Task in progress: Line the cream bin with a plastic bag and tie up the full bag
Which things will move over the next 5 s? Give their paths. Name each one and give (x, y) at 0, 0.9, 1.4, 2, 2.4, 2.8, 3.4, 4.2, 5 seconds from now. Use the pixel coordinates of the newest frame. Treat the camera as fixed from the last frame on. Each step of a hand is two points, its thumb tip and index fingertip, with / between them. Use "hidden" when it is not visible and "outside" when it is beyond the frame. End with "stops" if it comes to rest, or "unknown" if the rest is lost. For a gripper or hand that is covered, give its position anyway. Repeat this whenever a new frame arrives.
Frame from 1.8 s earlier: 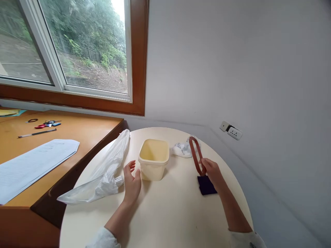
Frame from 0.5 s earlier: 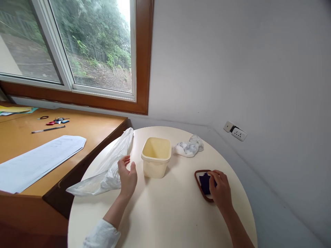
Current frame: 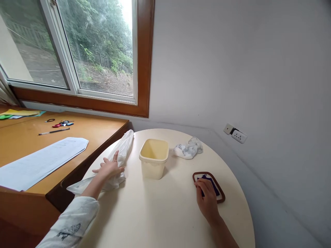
large white plastic bag: (109, 167) (117, 211) (151, 195) (185, 177) (196, 143) (183, 132) (159, 139) (156, 147) (156, 172)
left hand: (125, 165)/(116, 155) (124, 183)/(135, 178) (125, 197)/(127, 174) (135, 151)/(131, 133) (162, 149)/(161, 133) (154, 150)/(150, 131) (161, 142)/(161, 134) (161, 146)/(157, 133) (117, 184)/(123, 177)
right hand: (200, 186)/(195, 186) (150, 209)/(142, 192) (148, 193)/(143, 178) (212, 184)/(196, 181) (210, 139)/(207, 134) (187, 124)/(186, 120) (156, 146)/(152, 135) (165, 141)/(163, 138) (190, 157)/(187, 155)

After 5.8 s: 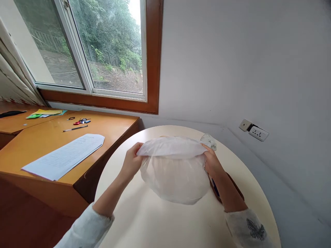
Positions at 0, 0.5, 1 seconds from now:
large white plastic bag: (173, 169) (170, 159) (167, 166)
left hand: (147, 154)/(149, 151) (157, 138)/(155, 142) unknown
right hand: (198, 151)/(194, 145) (187, 145)/(187, 148) (188, 161)/(189, 159)

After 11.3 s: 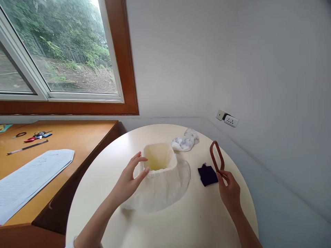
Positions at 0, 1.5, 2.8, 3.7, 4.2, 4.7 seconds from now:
brown bin rim ring: (218, 161) (189, 171) (158, 157) (160, 151) (174, 142) (168, 149)
left hand: (147, 169)/(148, 159) (168, 177)/(171, 177) (139, 149)/(144, 145) (137, 139)/(140, 135) (158, 179)/(162, 158) (140, 151)/(139, 137)
right hand: (218, 173)/(218, 173) (203, 201)/(202, 196) (198, 151)/(191, 140) (180, 148)/(177, 138) (189, 145)/(187, 138) (185, 150)/(186, 140)

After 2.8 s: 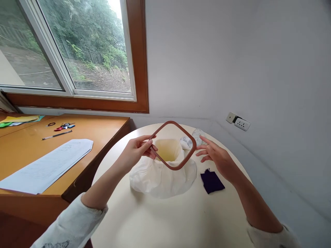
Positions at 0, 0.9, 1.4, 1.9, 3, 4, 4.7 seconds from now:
brown bin rim ring: (173, 145) (174, 141) (186, 136) (180, 142) (183, 144) (168, 150) (165, 150)
left hand: (154, 139)/(158, 138) (152, 131)/(153, 129) (168, 168)/(172, 151) (153, 142)/(152, 131) (165, 166)/(164, 167) (161, 162)/(160, 151) (154, 160)/(156, 149)
right hand: (207, 146)/(200, 137) (189, 143)/(187, 135) (198, 142)/(196, 136) (193, 145)/(194, 137) (195, 149)/(196, 141) (183, 149)/(181, 142) (180, 153)/(178, 143)

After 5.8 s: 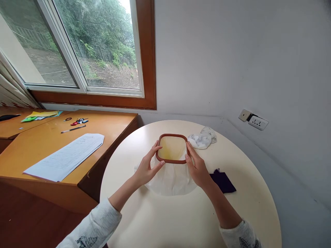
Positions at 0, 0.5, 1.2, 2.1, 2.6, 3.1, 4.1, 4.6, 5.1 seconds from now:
cream plastic bin: (172, 160) (172, 160) (172, 160) (198, 157) (244, 146) (240, 149) (235, 154) stops
large white plastic bag: (170, 173) (170, 173) (170, 173) (192, 169) (244, 158) (239, 159) (231, 161) stops
brown bin rim ring: (173, 148) (173, 147) (174, 148) (197, 146) (244, 132) (242, 136) (237, 143) stops
left hand: (164, 161)/(164, 147) (165, 143)/(167, 136) (175, 144)/(169, 135) (190, 159)/(187, 162) (244, 146)/(240, 147) unknown
right hand: (187, 155)/(188, 141) (185, 145)/(184, 136) (180, 140)/(179, 134) (220, 201)/(221, 185) (225, 210)/(225, 192) unknown

